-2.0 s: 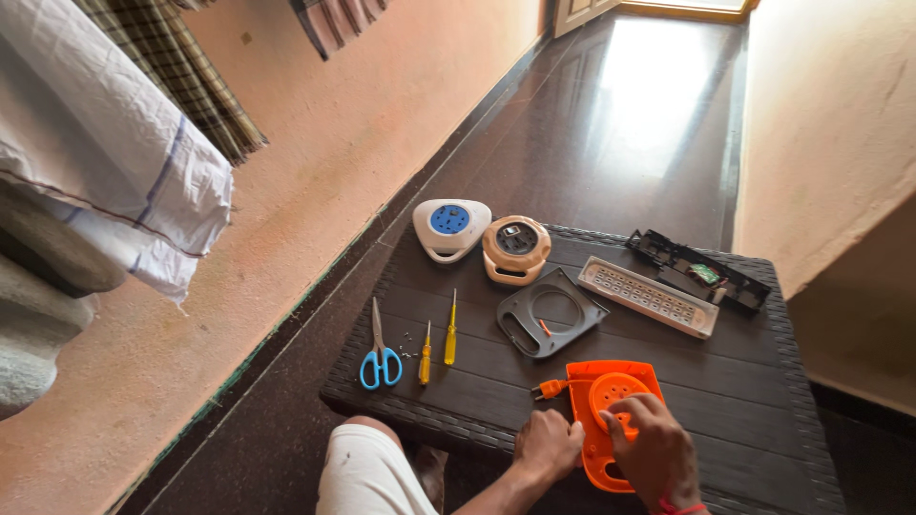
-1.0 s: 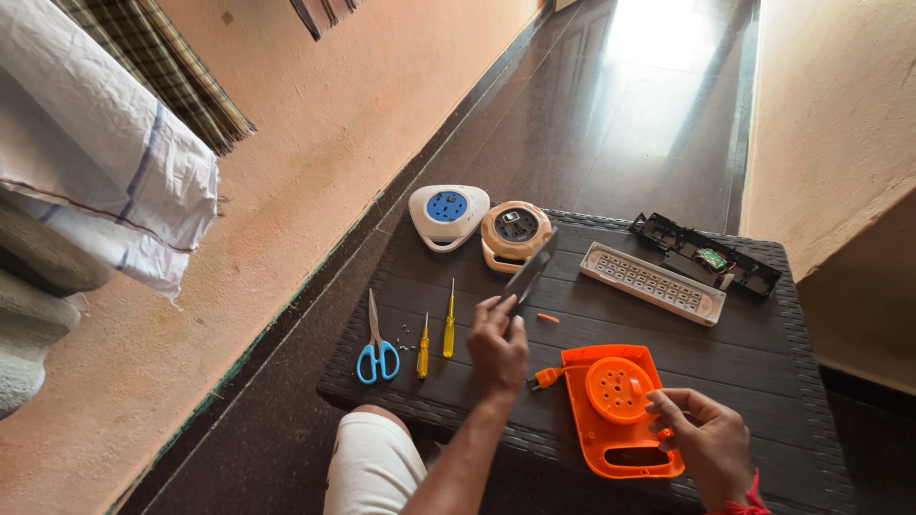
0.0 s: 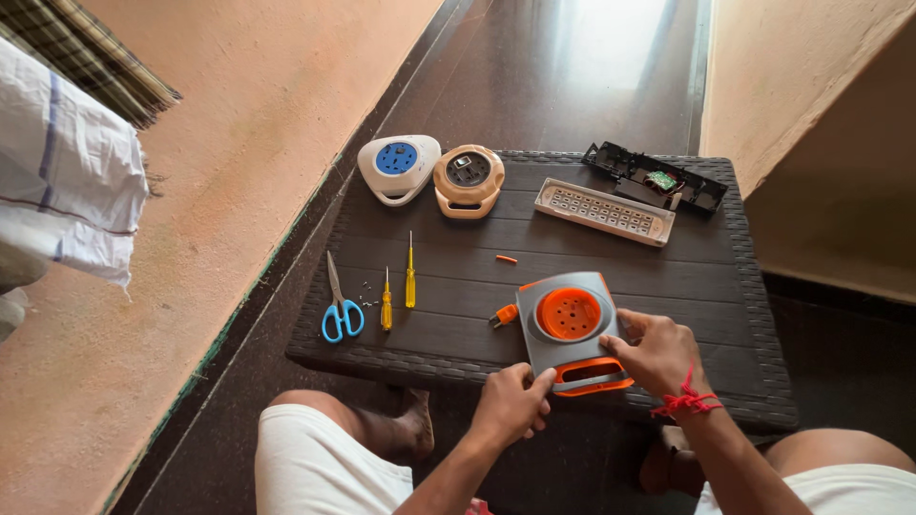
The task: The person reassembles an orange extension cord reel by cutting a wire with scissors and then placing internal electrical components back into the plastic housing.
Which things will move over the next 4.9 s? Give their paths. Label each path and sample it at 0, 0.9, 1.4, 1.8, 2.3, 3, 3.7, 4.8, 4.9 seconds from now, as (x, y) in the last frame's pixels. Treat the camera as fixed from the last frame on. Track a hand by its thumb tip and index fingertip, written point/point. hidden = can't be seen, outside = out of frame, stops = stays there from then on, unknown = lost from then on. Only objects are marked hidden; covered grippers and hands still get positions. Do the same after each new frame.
grey plastic reel cover: (571, 335) (575, 339) (565, 337) (574, 340) (563, 350) (563, 385) (560, 346) hidden hidden
orange extension cord reel: (575, 332) (579, 338) (571, 336) (580, 338) (569, 348) (567, 383) (564, 345) (562, 330) (565, 329)
left hand: (554, 371)/(546, 393) (553, 361)/(526, 344) (558, 374)/(531, 322) (558, 368)/(526, 321) (531, 322)/(537, 323) (526, 318)/(540, 331) (518, 319)/(536, 324) (515, 333)/(511, 322) (518, 337)/(505, 322)
right hand: (604, 340)/(613, 315) (596, 341)/(613, 305) (570, 356)/(569, 317) (593, 327)/(612, 297) (605, 335)/(593, 334) (593, 323)/(574, 333) (602, 315)/(577, 325) (577, 380)/(564, 333) (574, 380)/(564, 330)

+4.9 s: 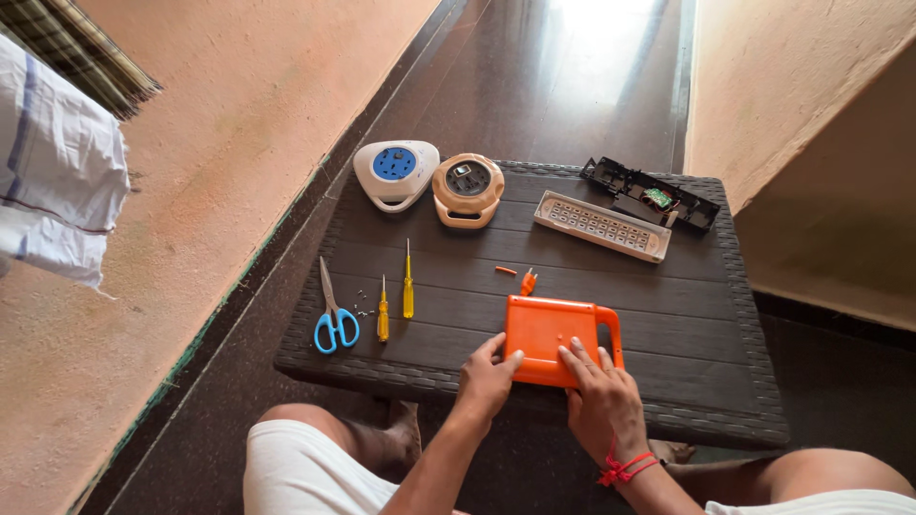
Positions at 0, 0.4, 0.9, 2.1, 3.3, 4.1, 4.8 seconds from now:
orange extension cord reel: (560, 342) (576, 344) stops
long yellow screwdriver: (408, 283) (408, 283) (408, 283) (437, 272) (365, 285) (538, 352) (512, 349)
left hand: (518, 351)/(502, 335) (435, 353)/(430, 314) (341, 339)/(340, 330) (359, 313)/(362, 300) (366, 276)/(367, 291) (562, 354)/(567, 357) (542, 369)/(540, 371)
right hand: (573, 395)/(564, 344) (532, 416)/(508, 367) (409, 348)/(400, 313) (445, 298)/(456, 263) (388, 316)/(387, 311) (578, 349)/(573, 342) (581, 385)/(576, 378)

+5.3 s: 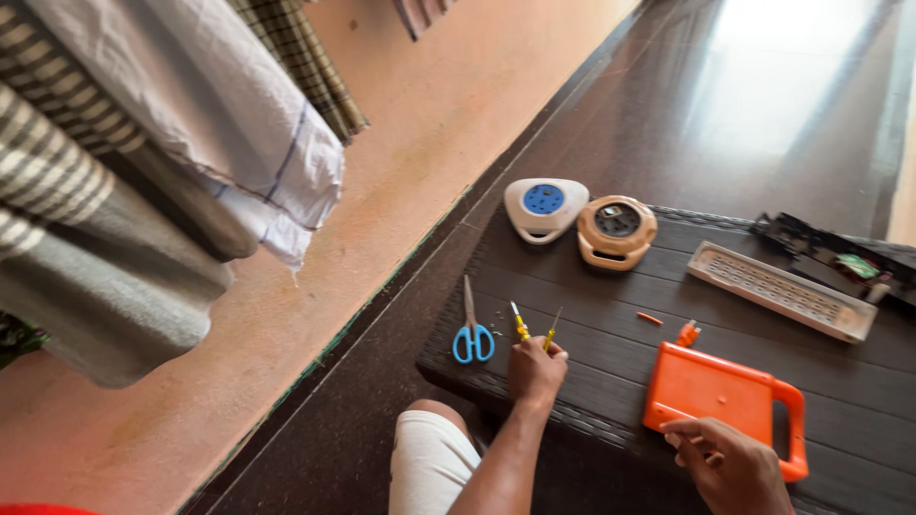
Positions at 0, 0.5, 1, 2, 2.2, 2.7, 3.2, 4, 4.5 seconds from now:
orange extension cord reel: (723, 405) (723, 405) (723, 405) (723, 405) (700, 424) (695, 426) (705, 463) (702, 469) (658, 449)
long yellow screwdriver: (550, 335) (561, 345) (582, 347) (563, 359) (560, 367) (571, 368) (595, 382) (575, 404) (546, 391)
short yellow screwdriver: (521, 325) (521, 325) (521, 325) (521, 325) (524, 341) (535, 326) (559, 324) (532, 350) (506, 343)
dark plastic table: (687, 351) (687, 351) (687, 351) (652, 351) (645, 360) (660, 365) (696, 414) (663, 423) (632, 415)
left hand: (565, 351)/(559, 354) (561, 367)/(549, 323) (561, 381)/(581, 336) (470, 307)/(426, 290) (468, 304)/(445, 305) (479, 305)/(468, 294) (500, 300)/(510, 277) (464, 323)/(477, 289) (444, 313)/(455, 281)
right hand: (671, 436)/(673, 427) (686, 419)/(686, 397) (720, 430)/(722, 406) (857, 454)/outside (841, 465)/outside (850, 491)/outside outside outside outside

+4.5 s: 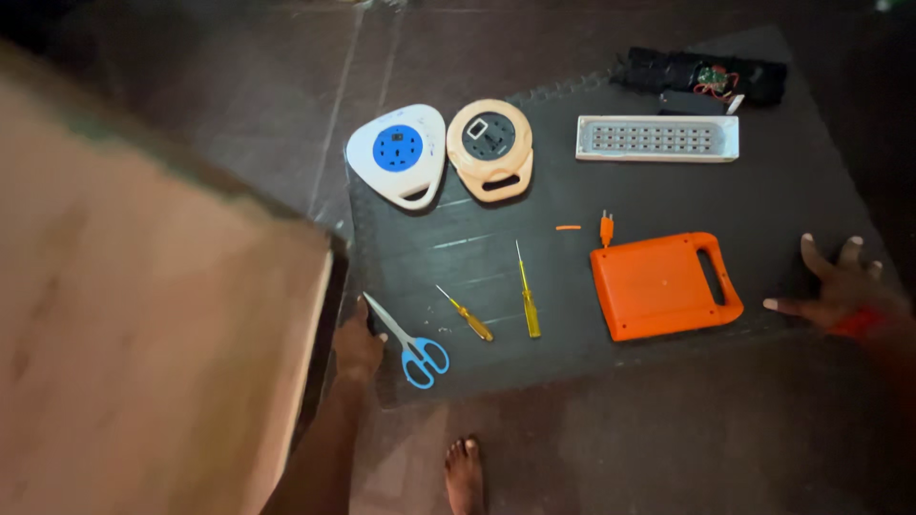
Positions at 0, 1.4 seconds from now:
orange extension cord reel: (663, 286) (698, 301)
long yellow screwdriver: (527, 293) (528, 268)
short yellow screwdriver: (468, 316) (482, 279)
dark plastic table: (601, 229) (643, 225)
left hand: (384, 336)/(358, 295) (385, 272)/(373, 224)
right hand: (764, 306)/(810, 240) (780, 343)/(851, 284)

